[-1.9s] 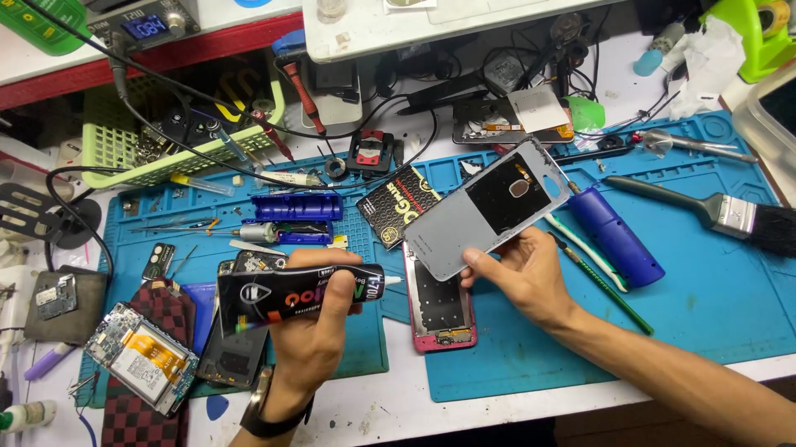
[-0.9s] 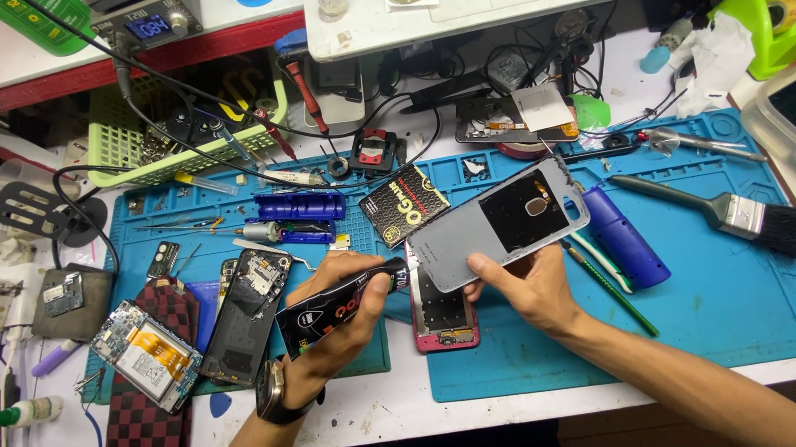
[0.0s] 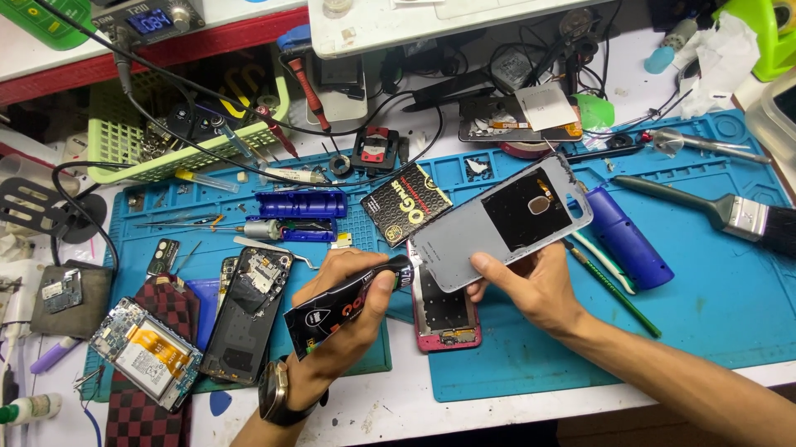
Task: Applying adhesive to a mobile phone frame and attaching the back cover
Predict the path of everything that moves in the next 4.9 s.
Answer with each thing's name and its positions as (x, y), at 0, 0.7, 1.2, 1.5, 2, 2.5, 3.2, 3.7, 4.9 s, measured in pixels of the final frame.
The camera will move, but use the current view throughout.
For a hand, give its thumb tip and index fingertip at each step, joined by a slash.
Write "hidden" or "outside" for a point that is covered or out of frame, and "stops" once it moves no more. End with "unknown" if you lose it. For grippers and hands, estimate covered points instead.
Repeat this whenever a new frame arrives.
black adhesive tube: (346, 304) (340, 302) (337, 299) (334, 298) (350, 306) (350, 306) (354, 308) (358, 310) (364, 313)
left hand: (386, 276)/(383, 259) (382, 275)/(378, 256) (378, 272)/(374, 256) (376, 271)/(372, 253) (392, 282)/(388, 266) (391, 282)/(389, 266) (394, 284)/(393, 268) (398, 287)/(397, 272) (405, 294)/(404, 279)

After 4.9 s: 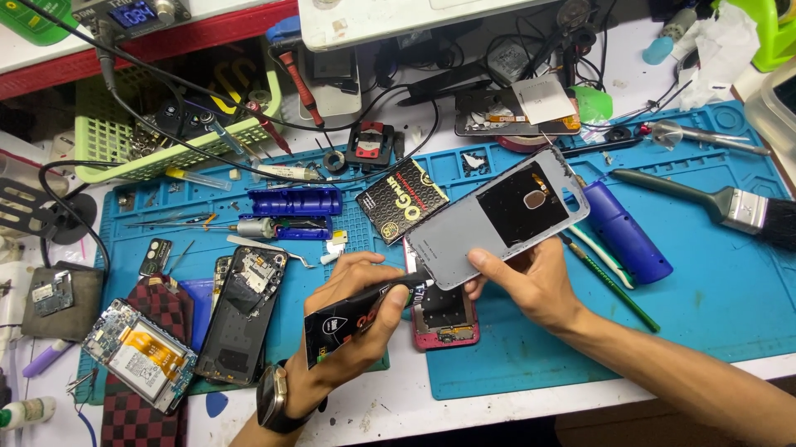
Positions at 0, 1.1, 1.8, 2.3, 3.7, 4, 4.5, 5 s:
black adhesive tube: (359, 313) (367, 317) (347, 309) (332, 279) (348, 286) (327, 283) (288, 263) (301, 267)
grey phone back cover: (496, 220) (495, 218) (496, 219) (490, 217) (462, 225) (452, 230) (467, 215) (471, 212)
left hand: (401, 293)/(399, 277) (407, 297)/(405, 284) (388, 285)/(384, 267) (361, 272)/(379, 276) (380, 285)/(393, 286) (356, 279)/(373, 279) (323, 241)/(324, 232) (342, 245)/(338, 230)
right hand: (471, 254)/(469, 276) (469, 254)/(468, 262) (469, 255)/(468, 267) (476, 247)/(465, 260) (477, 242)/(460, 228) (468, 250)/(462, 250) (479, 239)/(474, 238) (480, 243)/(484, 240)

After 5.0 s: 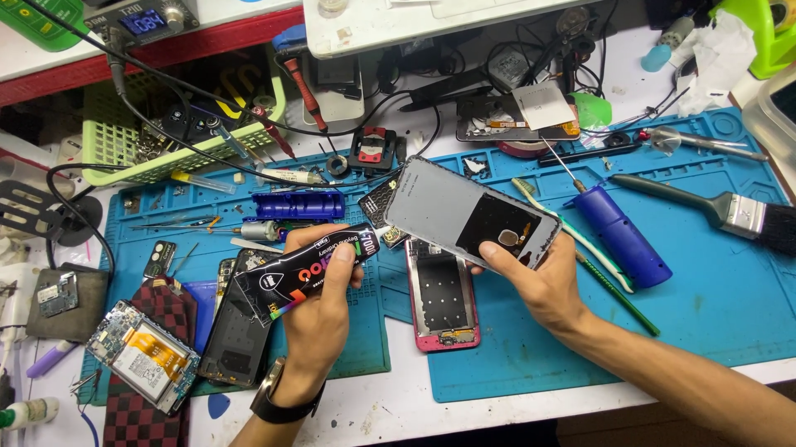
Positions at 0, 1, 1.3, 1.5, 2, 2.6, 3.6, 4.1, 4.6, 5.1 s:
right hand: (482, 246)/(485, 244) (482, 246)/(483, 248) (484, 248)/(489, 245) (483, 248)/(488, 247) (482, 249)/(480, 252) stops

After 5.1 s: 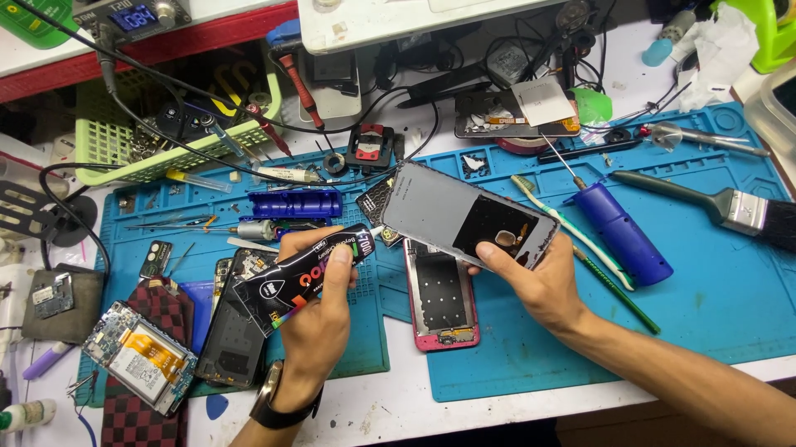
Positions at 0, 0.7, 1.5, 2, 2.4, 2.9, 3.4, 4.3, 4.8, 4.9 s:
black adhesive tube: (302, 272) (316, 278) (327, 280) (324, 280) (322, 280) (326, 281) stops
left hand: (343, 248)/(339, 234) (354, 253)/(351, 238) (365, 257)/(364, 240) (364, 257)/(362, 240) (362, 256)/(358, 241) (365, 258)/(362, 239) stops

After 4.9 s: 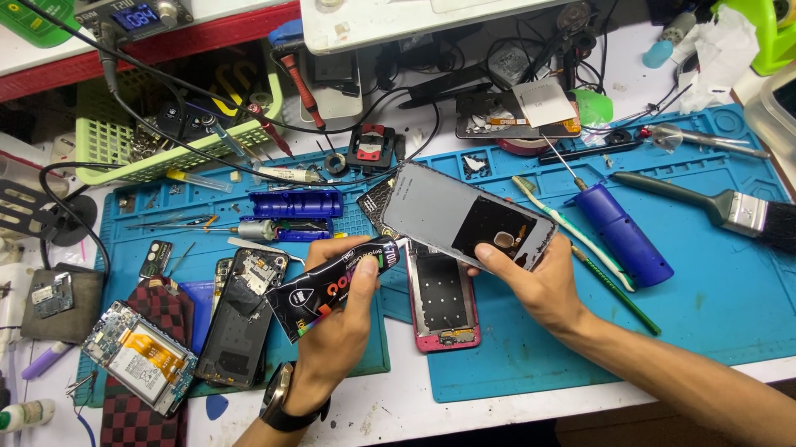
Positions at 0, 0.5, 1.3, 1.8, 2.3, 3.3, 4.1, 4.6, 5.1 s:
black adhesive tube: (330, 284) (332, 285) (305, 275) (330, 284) (344, 290) (355, 291) (347, 290) stops
left hand: (369, 260)/(365, 242) (371, 261)/(367, 242) (342, 249)/(336, 233) (369, 260)/(364, 241) (381, 268)/(378, 246) (390, 272)/(390, 251) (384, 270)/(382, 247) (387, 270)/(387, 250) (384, 269)/(379, 246)
right hand: (478, 246)/(477, 255) (477, 247)/(475, 255) (479, 246)/(479, 251) (477, 247)/(476, 252) (475, 249)/(472, 256) (471, 254)/(468, 233) (472, 252)/(469, 261) (472, 252)/(475, 233) (472, 252)/(470, 257)

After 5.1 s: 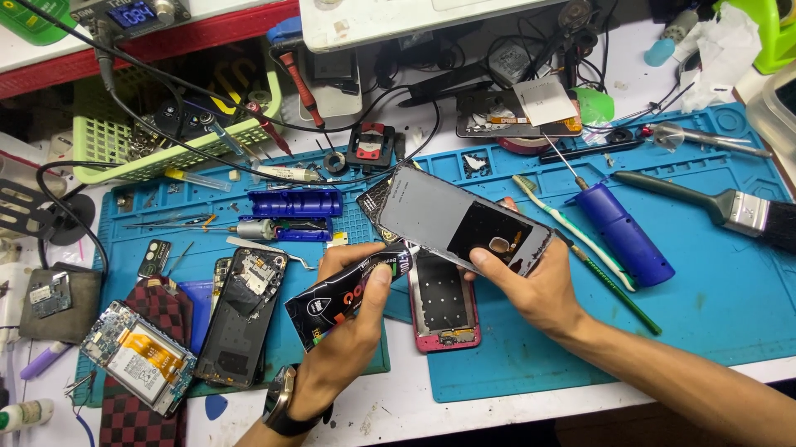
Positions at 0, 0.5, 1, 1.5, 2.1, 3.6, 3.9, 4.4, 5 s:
grey phone back cover: (465, 223) (464, 223) (464, 224) (465, 223) (465, 223) (457, 232) (453, 238) (432, 260) (428, 273)
left hand: (384, 270)/(379, 247) (381, 270)/(379, 246) (386, 271)/(385, 249) (375, 266)/(371, 245) (371, 265)/(366, 245) (370, 274)/(382, 262) (368, 274)/(378, 263) (369, 277)/(375, 265) (382, 282)/(390, 272)
right hand: (472, 252)/(471, 258) (473, 252)/(470, 263) (472, 252)/(470, 255) (473, 253)/(469, 258) (473, 252)/(469, 259) (468, 259)/(464, 248) (465, 263)/(461, 253) (446, 286)/(450, 294) (481, 249)/(422, 313)

